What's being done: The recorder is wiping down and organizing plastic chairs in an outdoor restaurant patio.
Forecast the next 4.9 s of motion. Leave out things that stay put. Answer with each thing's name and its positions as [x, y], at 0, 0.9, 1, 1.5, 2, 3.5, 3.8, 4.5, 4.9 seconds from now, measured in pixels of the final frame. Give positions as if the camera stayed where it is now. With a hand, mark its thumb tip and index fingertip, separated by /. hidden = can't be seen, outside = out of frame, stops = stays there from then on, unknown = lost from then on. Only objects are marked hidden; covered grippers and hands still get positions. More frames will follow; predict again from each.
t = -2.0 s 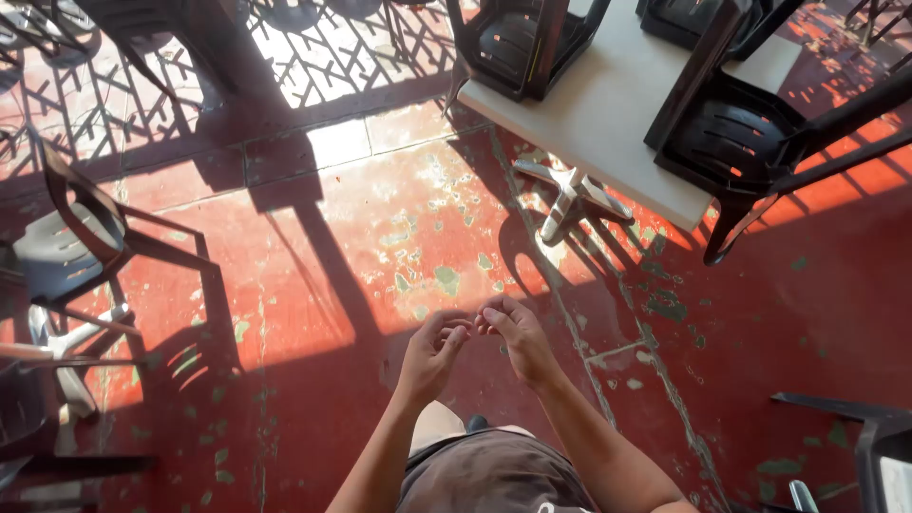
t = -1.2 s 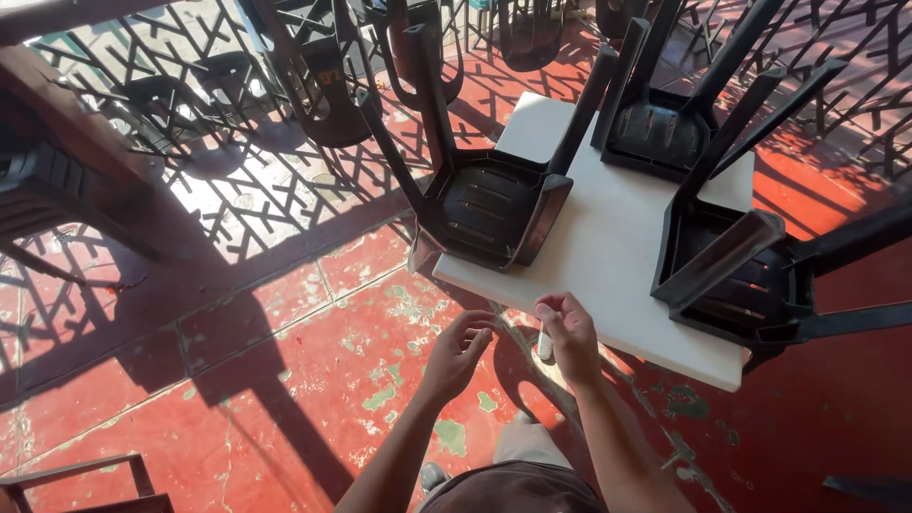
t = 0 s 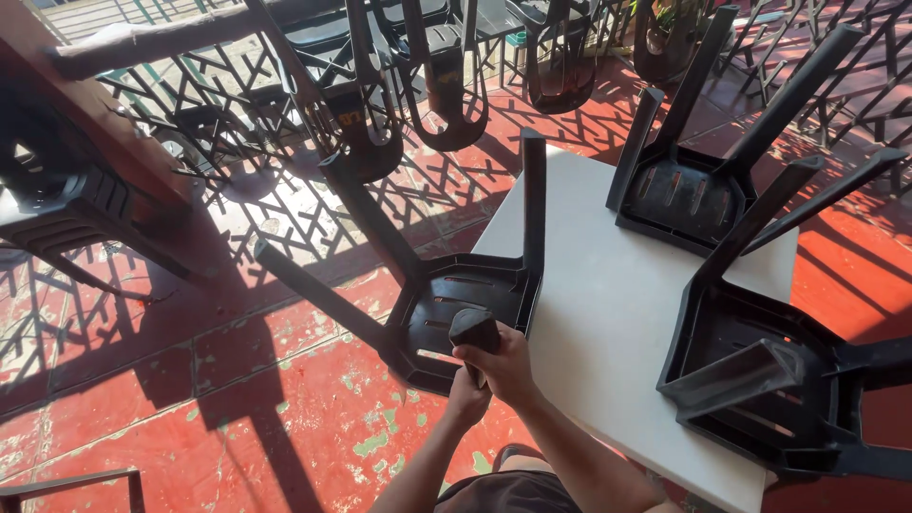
black plastic chair: [459, 313] outside outside outside outside outside outside outside outside
left hand: [498, 367]/[486, 371] outside outside outside outside outside outside outside outside
right hand: [447, 353]/[465, 345] outside outside outside outside outside outside outside outside

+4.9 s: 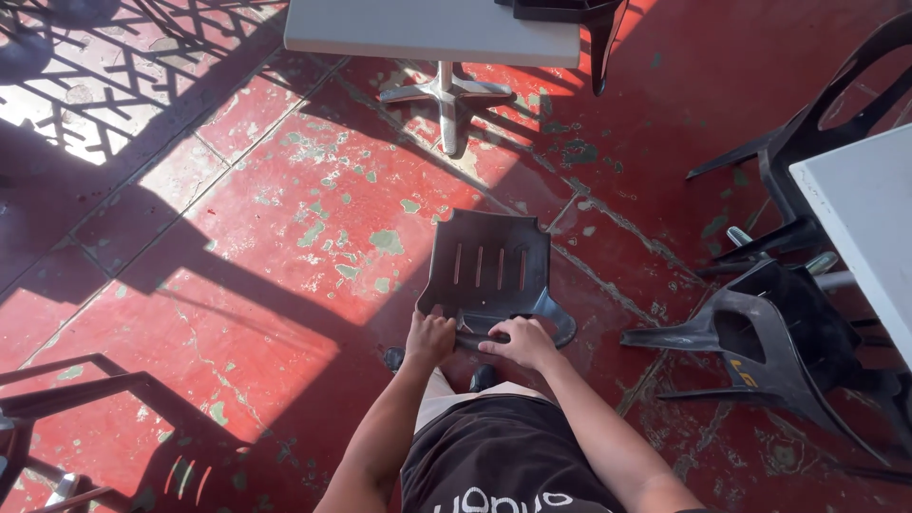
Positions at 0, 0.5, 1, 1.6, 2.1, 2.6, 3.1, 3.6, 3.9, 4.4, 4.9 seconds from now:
black plastic chair: [489, 274] [469, 248] [460, 188] [442, 126] [486, 107] stops
black plastic chair: [570, 11] [570, 11] [570, 11] [570, 11] [570, 11] [570, 11] [570, 11] outside outside outside outside
left hand: [447, 336]/[445, 331] [434, 322]/[428, 310] [437, 251]/[434, 240] [420, 191]/[408, 178] [584, 87]/[580, 84] [735, 46]/[729, 43] outside/[707, 7] outside outside outside outside
right hand: [481, 345]/[492, 337] [490, 314]/[478, 310] [477, 237]/[465, 234] [447, 167]/[452, 158] [583, 85]/[579, 88] [775, 36]/[759, 46] outside outside outside outside outside

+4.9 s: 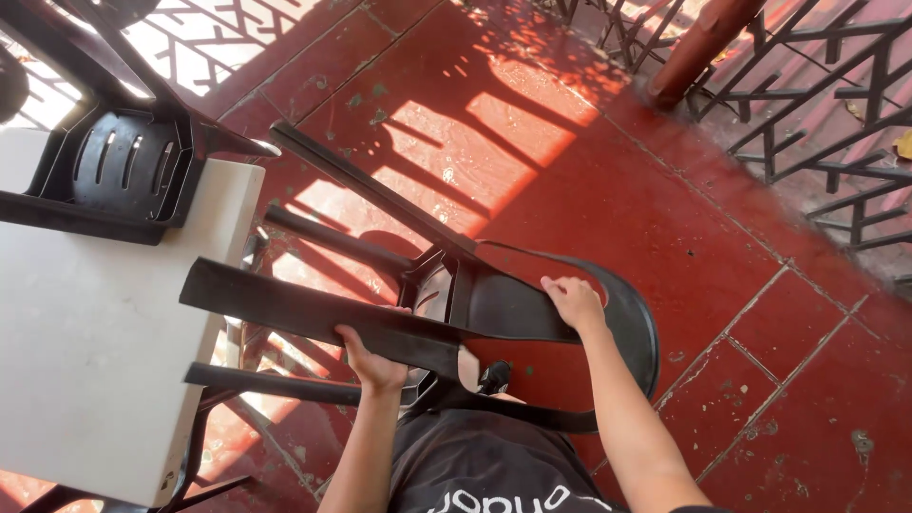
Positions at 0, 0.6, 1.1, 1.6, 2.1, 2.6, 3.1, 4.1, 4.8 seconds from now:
black plastic chair: [439, 313] [435, 226] [386, 267] [354, 257] [324, 315] [268, 325] [280, 288] stops
left hand: [343, 329]/[363, 300] [388, 248]/[357, 228] [456, 233]/[444, 222] [354, 301]/[363, 291] [318, 378]/[313, 370] [298, 388]/[303, 389] [305, 280]/[309, 279] [275, 83]/[265, 87] [151, 24]/[112, 45]
right hand: [543, 282]/[552, 292] [449, 238]/[454, 245] [436, 281]/[444, 286] [425, 235]/[408, 274] [359, 285]/[366, 286] [340, 297]/[343, 298] [307, 247]/[299, 256] [318, 46]/[313, 57] outside

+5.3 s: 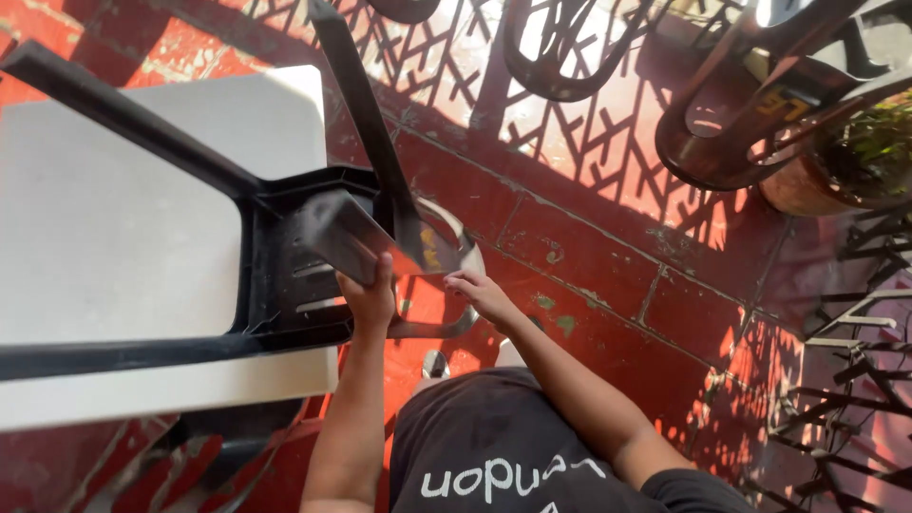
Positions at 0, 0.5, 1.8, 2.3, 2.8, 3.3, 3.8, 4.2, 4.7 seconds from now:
black plastic chair: [314, 264] [450, 270] [436, 281] [435, 276] [445, 246] [374, 256] [364, 263] stops
left hand: [394, 253]/[369, 250] [475, 190]/[455, 182] [485, 300]/[500, 301] [505, 285]/[488, 280] [497, 288]/[495, 282] [449, 302]/[440, 295] [389, 194]/[397, 191] [374, 68]/[377, 61] [318, 34]/[322, 31]
right hand: [444, 279]/[443, 278] [503, 327]/[515, 336] [460, 295]/[456, 285] [479, 250]/[480, 245] [489, 233]/[501, 223] [430, 264]/[441, 260] [417, 132]/[420, 143] [429, 5]/[425, 22] outside

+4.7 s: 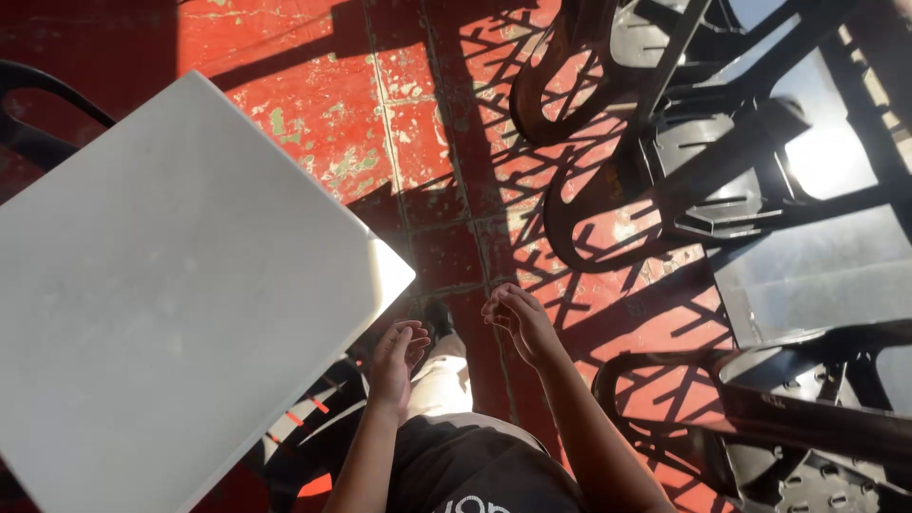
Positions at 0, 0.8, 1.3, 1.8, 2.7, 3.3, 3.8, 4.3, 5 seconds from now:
left hand: [408, 329]/[418, 323] [400, 58]/[410, 57] outside outside outside outside outside outside outside
right hand: [501, 292]/[495, 301] outside outside outside outside outside outside outside outside

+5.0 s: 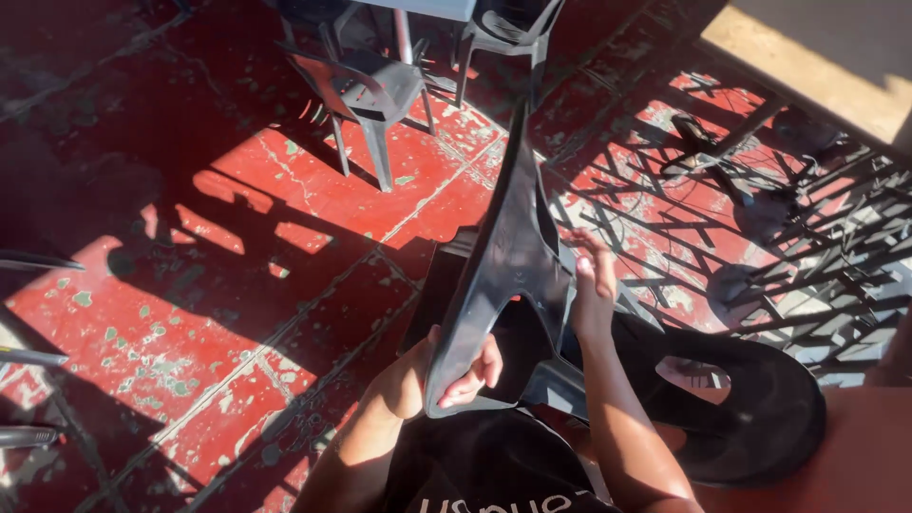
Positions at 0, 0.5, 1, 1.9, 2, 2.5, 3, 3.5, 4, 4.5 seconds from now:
black plastic chair: [492, 306] [282, 322] [156, 371] outside outside outside outside outside outside outside
left hand: [427, 327]/[487, 370] [214, 364]/[264, 395] [119, 334]/[174, 332] outside outside outside outside outside [99, 443]/[108, 442] [111, 448]/[128, 453]
right hand: [580, 254]/[574, 227] [260, 237]/[257, 259] outside/[6, 283] outside outside outside outside outside outside outside

